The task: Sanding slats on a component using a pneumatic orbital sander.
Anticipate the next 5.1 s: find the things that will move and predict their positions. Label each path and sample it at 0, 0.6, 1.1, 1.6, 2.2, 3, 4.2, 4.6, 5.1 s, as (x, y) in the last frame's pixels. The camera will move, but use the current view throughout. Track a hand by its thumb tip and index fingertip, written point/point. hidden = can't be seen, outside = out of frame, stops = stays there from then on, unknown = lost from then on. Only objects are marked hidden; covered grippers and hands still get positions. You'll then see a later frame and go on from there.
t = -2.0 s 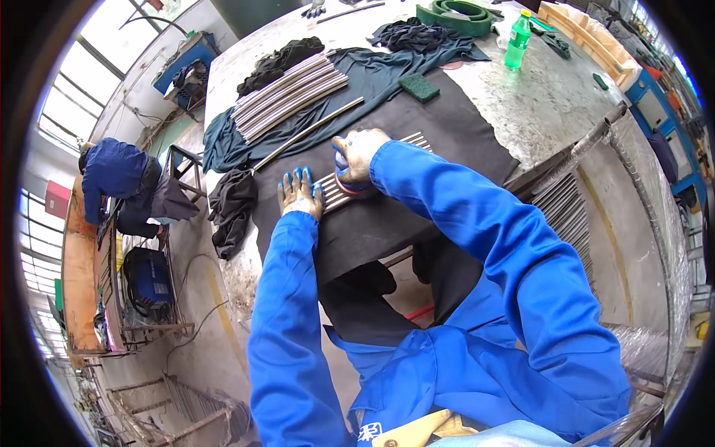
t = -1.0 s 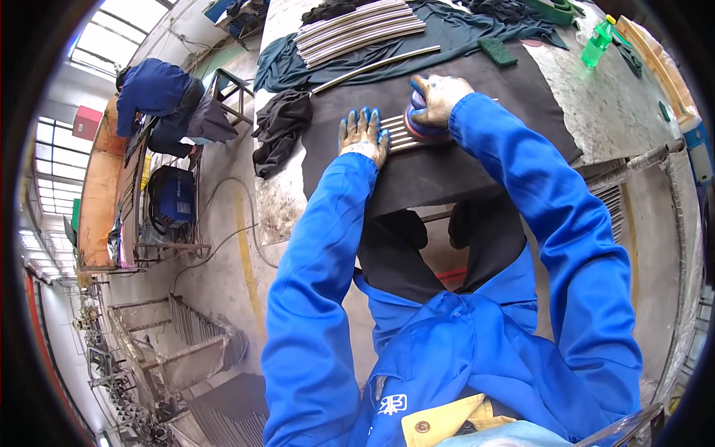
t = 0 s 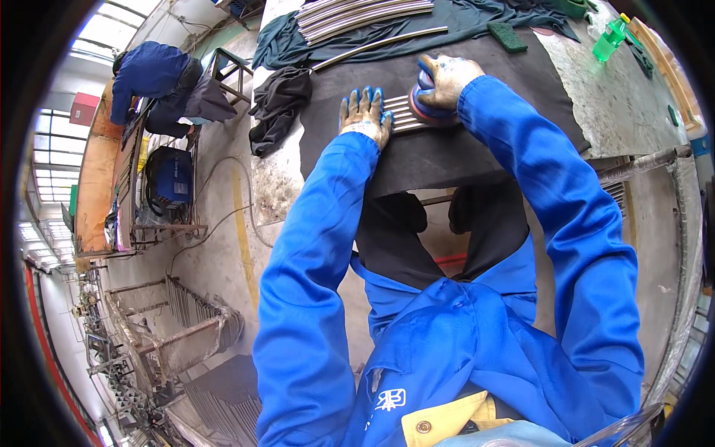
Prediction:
blue and red orbital sander: (431, 98) (433, 96) (462, 88) (437, 90) (450, 88) (447, 86) (432, 88) stops
right hand: (425, 93)/(427, 63) (426, 91)/(428, 58) (455, 84)/(458, 54) (432, 85)/(435, 53) (441, 81)/(445, 49) (438, 82)/(442, 52) (427, 90)/(428, 59) unknown

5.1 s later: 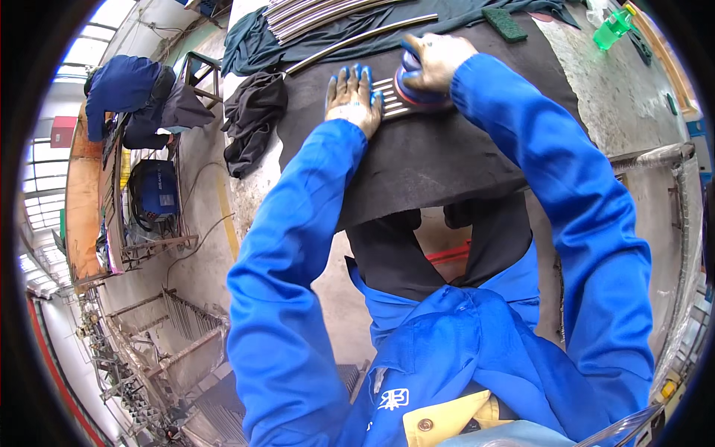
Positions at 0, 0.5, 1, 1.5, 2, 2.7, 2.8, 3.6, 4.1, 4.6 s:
blue and red orbital sander: (419, 83) (421, 78) (420, 72) (488, 73) (563, 100) (572, 107) (573, 108) (465, 94) (445, 104) (433, 102)
row of metal slats: (402, 96) (402, 96) (402, 96) (412, 92) (416, 94) (425, 105) (429, 106) (412, 108) (413, 119) (409, 112)
right hand: (408, 75)/(410, 43) (413, 69)/(413, 37) (409, 64)/(411, 33) (482, 65)/(485, 34) (567, 104)/(574, 78) unknown

